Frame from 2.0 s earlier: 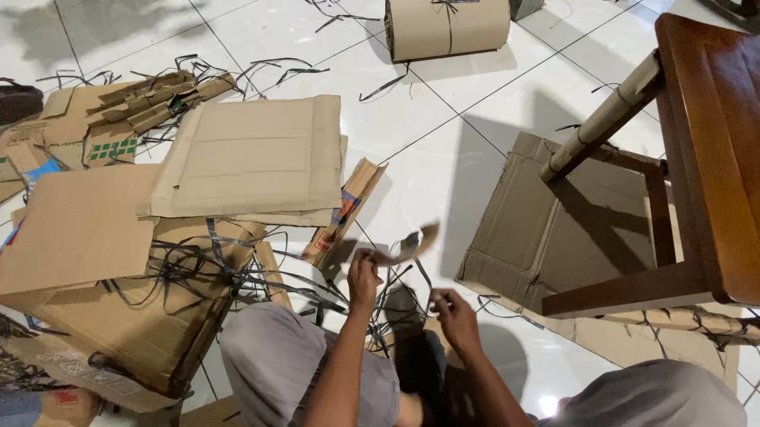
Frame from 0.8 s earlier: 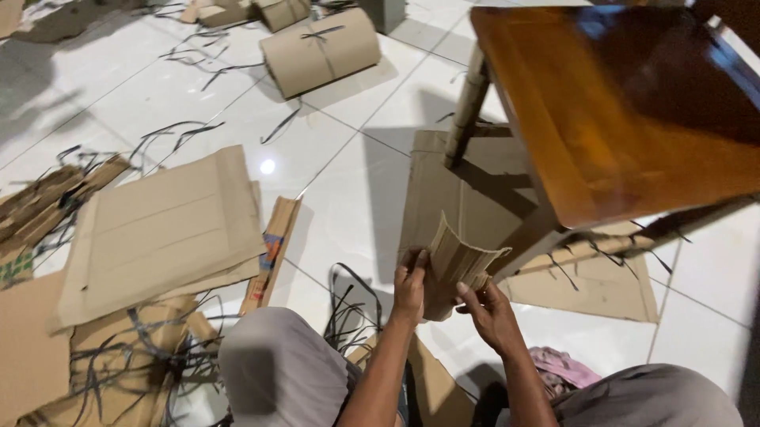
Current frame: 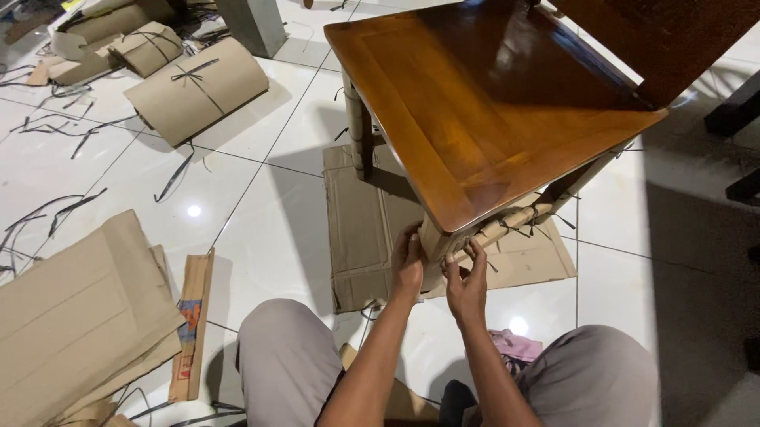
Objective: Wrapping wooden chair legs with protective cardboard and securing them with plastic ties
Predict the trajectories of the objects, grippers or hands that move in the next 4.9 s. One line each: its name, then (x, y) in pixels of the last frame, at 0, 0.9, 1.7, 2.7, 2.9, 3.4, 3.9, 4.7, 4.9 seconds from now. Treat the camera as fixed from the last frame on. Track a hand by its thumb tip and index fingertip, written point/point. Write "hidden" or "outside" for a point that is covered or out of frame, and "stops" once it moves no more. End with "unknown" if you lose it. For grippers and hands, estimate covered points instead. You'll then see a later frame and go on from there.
long creased cardboard strip: (435, 255) (437, 242) (437, 232) (438, 228) (438, 229) (438, 234) (440, 233) (437, 238) (437, 240)
left hand: (413, 235)/(424, 225) (417, 215)/(436, 211) (474, 243)/(443, 197) (466, 239)/(457, 219) (469, 243)/(456, 221) (464, 242)/(449, 220) (467, 242)/(455, 216) (443, 257)/(455, 243) (447, 275)/(458, 256)
right hand: (454, 258)/(470, 241) (431, 249)/(450, 241) (441, 251)/(453, 245) (440, 251)/(455, 241) (440, 256)/(454, 245) (435, 257)/(448, 243) (434, 254)/(450, 238) (443, 263)/(446, 254) (437, 265)/(445, 250)

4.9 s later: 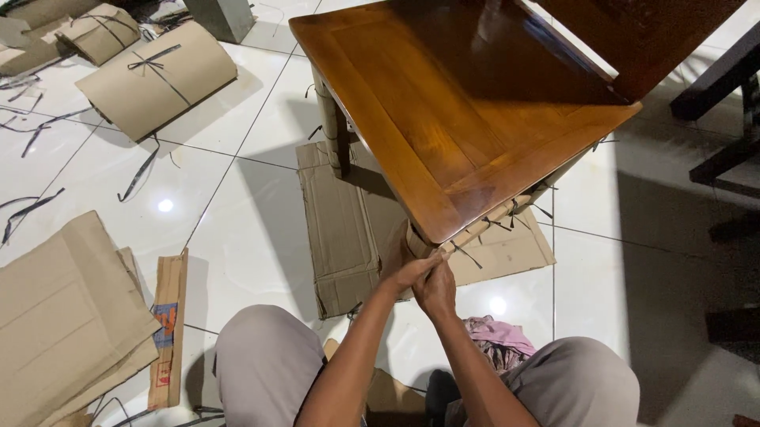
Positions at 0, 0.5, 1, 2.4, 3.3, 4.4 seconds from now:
long creased cardboard strip: (419, 246) (417, 256) (422, 257) (410, 269) (404, 270) (408, 255)
left hand: (429, 279)/(441, 259) (437, 269)/(400, 225) (431, 283)/(401, 243) (342, 289)/(348, 294) (384, 300)/(376, 276) (415, 279)/(399, 241)
right hand: (419, 272)/(427, 256) (414, 277)/(430, 259) (419, 295)/(435, 280) (413, 281)/(441, 263) (411, 276)/(440, 254) (421, 279)/(439, 260)

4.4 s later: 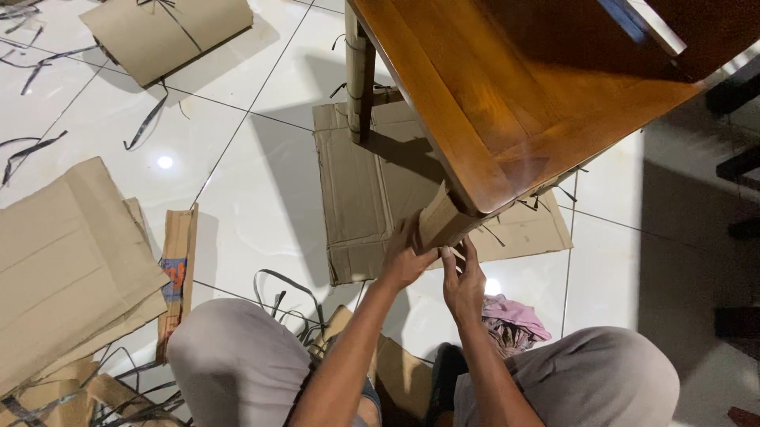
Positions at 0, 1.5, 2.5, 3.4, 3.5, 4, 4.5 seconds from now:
long creased cardboard strip: (442, 225) (407, 245) stops
tangle of black plastic ties: (291, 306) (274, 330) (222, 328) (239, 327) (247, 330) (244, 321) (239, 335)
left hand: (440, 251)/(424, 211) (329, 323)/(317, 306) (132, 298)/(125, 293) (224, 309)/(240, 301) (201, 317)/(211, 308) (213, 323)/(219, 319) (195, 339)/(207, 323)
right hand: (447, 251)/(464, 234) (365, 311)/(370, 324) (309, 290)/(306, 293) (270, 332)/(281, 345) (292, 310)/(293, 321) (298, 285)/(295, 275) (279, 311)/(279, 323)

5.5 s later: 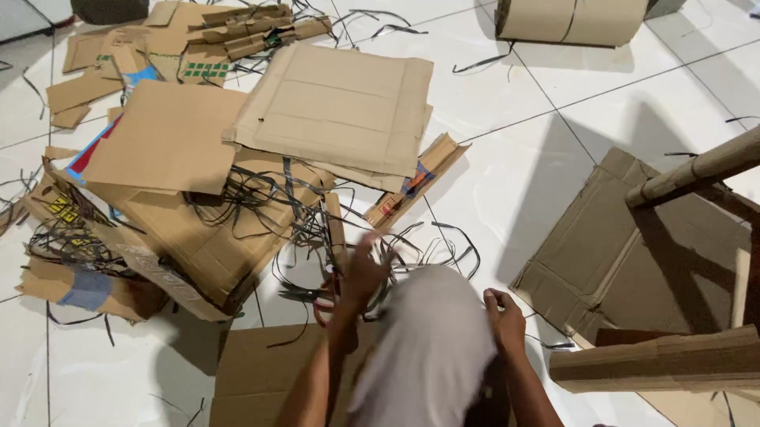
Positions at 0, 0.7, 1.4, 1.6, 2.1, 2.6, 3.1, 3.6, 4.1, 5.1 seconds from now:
stack of beige cardboard sheets: (335, 111) (335, 111) (335, 111) (335, 111) (335, 111) (335, 111) (350, 108) (365, 83) (416, 98) (449, 165)
tangle of black plastic ties: (427, 251) (396, 263) (248, 188) (260, 212) stops
left hand: (400, 250)/(389, 233) (399, 288)/(401, 274) (257, 214)/(248, 208) (295, 244)/(281, 235) (350, 246)/(347, 231) (357, 233)/(357, 221) (368, 204)/(365, 198) (348, 200)/(347, 184) (344, 203)/(342, 194) (327, 105)/(315, 108)
right hand: (489, 295)/(488, 295) (485, 286)/(483, 286) (465, 282)/(460, 285) (465, 268)/(463, 267) (477, 195)/(472, 181) (431, 191)/(430, 169) (392, 198)/(378, 169) (459, 138)/(436, 109) (496, 125)/(484, 111) (444, 151)/(447, 147)

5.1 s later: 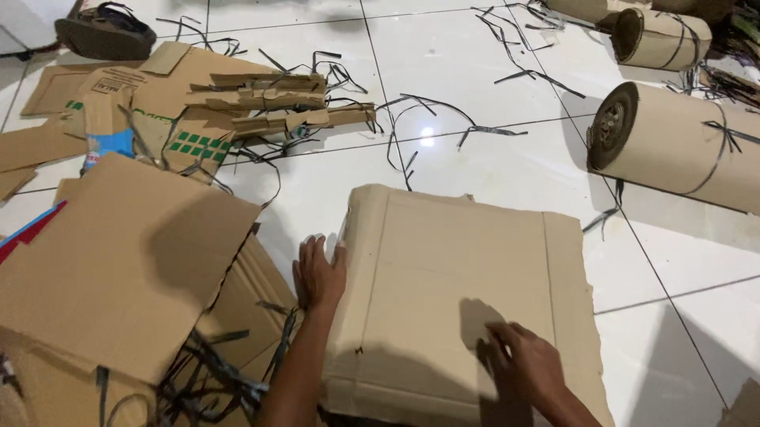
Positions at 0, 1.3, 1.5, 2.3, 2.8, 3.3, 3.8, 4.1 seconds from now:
narrow folded cardboard scrap: (299, 121) (299, 121) (299, 121) (299, 121) (299, 121) (299, 121) (305, 147) (304, 140)
bunch of black plastic ties: (439, 125) (428, 130) (442, 128) (453, 134) (410, 114) (405, 108) (367, 159) (316, 124)
left hand: (341, 246)/(324, 240) (353, 261)/(324, 247) (355, 261)/(326, 249) (360, 273)/(332, 263) (365, 281)/(338, 269) (367, 270)/(342, 264) (374, 272)/(347, 263) (370, 274)/(349, 264)
right hand: (489, 343)/(491, 329) (395, 185)/(400, 178) (429, 171)/(436, 163) (452, 140)/(458, 133) (402, 109)/(418, 93) (403, 102)/(406, 105) (358, 153)/(348, 155) (317, 120)/(317, 108)

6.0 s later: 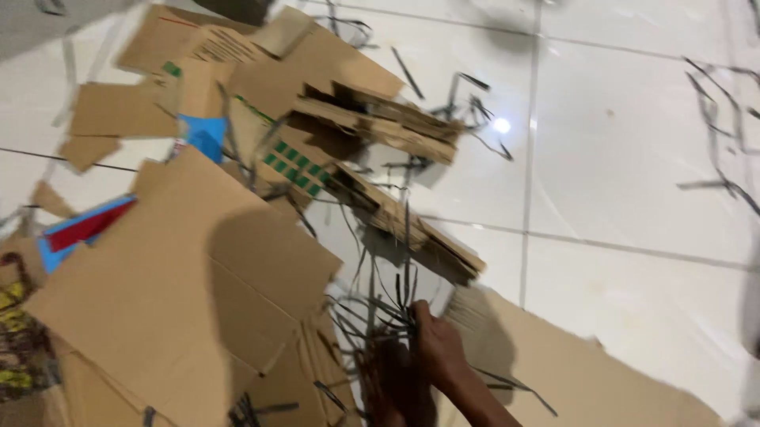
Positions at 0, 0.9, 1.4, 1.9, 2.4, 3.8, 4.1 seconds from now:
bunch of black plastic ties: (392, 314) outside outside outside outside stops
right hand: (419, 310)/(412, 330) outside outside outside outside outside outside

